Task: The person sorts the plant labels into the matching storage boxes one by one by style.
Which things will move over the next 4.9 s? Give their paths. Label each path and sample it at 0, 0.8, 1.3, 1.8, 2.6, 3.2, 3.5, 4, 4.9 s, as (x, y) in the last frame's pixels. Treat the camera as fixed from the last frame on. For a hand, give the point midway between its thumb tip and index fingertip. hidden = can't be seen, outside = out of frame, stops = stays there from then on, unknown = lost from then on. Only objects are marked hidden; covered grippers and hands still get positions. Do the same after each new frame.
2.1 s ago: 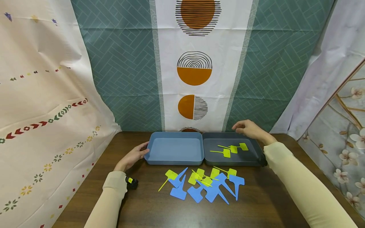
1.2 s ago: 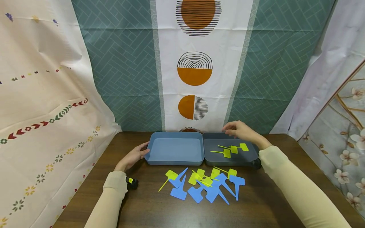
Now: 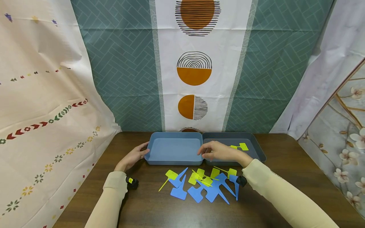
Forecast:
yellow-green plant label: (194, 179) (194, 179) (194, 179) (192, 179) (191, 172) (193, 170) (194, 170) (199, 162) (214, 143)
right hand: (198, 157) (189, 175) (187, 181) (186, 181) (187, 172) (190, 168) (190, 167) (195, 160) (212, 140)

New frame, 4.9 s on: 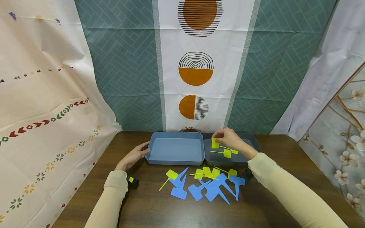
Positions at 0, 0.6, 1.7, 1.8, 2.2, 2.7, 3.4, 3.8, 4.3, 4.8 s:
yellow-green plant label: (215, 143) (226, 136) (219, 142) stops
right hand: (213, 140) (223, 132) (222, 132) (222, 131) (220, 133) (215, 136) (206, 151) (204, 161) (204, 174) (204, 184)

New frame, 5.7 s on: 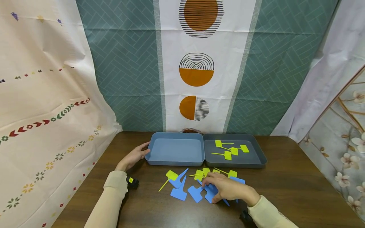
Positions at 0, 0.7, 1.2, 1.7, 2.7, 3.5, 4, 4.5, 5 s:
blue plant label: (210, 196) (209, 193) (209, 188) (209, 184) (204, 153) (196, 144) (190, 143) (189, 157) (189, 157)
right hand: (205, 196) (206, 193) (207, 185) (207, 180) (202, 150) (193, 140) (186, 140) (188, 140) (191, 140)

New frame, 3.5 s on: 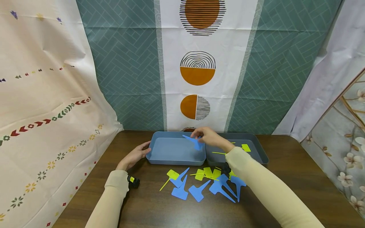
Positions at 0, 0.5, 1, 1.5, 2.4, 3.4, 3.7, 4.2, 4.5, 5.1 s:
blue plant label: (197, 143) (191, 143) (190, 157) stops
right hand: (194, 139) (187, 139) (189, 139) (192, 139) (209, 149) (228, 170) (232, 179) (234, 185) stops

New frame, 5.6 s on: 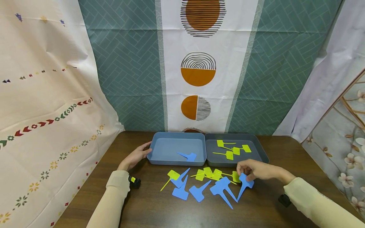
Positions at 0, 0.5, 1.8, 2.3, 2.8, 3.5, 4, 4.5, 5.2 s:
blue plant label: (246, 182) (236, 167) (211, 148) (204, 143) (198, 140) (193, 151) stops
right hand: (242, 179) (233, 164) (209, 144) (201, 138) (196, 136) (190, 134) (192, 135) (196, 139) (205, 146)

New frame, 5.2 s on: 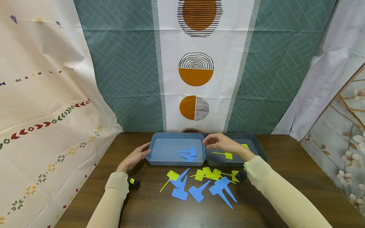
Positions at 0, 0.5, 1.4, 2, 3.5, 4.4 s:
blue plant label: (217, 189) (217, 189) (217, 189) (217, 189) (216, 179) (215, 171)
right hand: (203, 146) (207, 155) (212, 180) (211, 190) (211, 179) (212, 171)

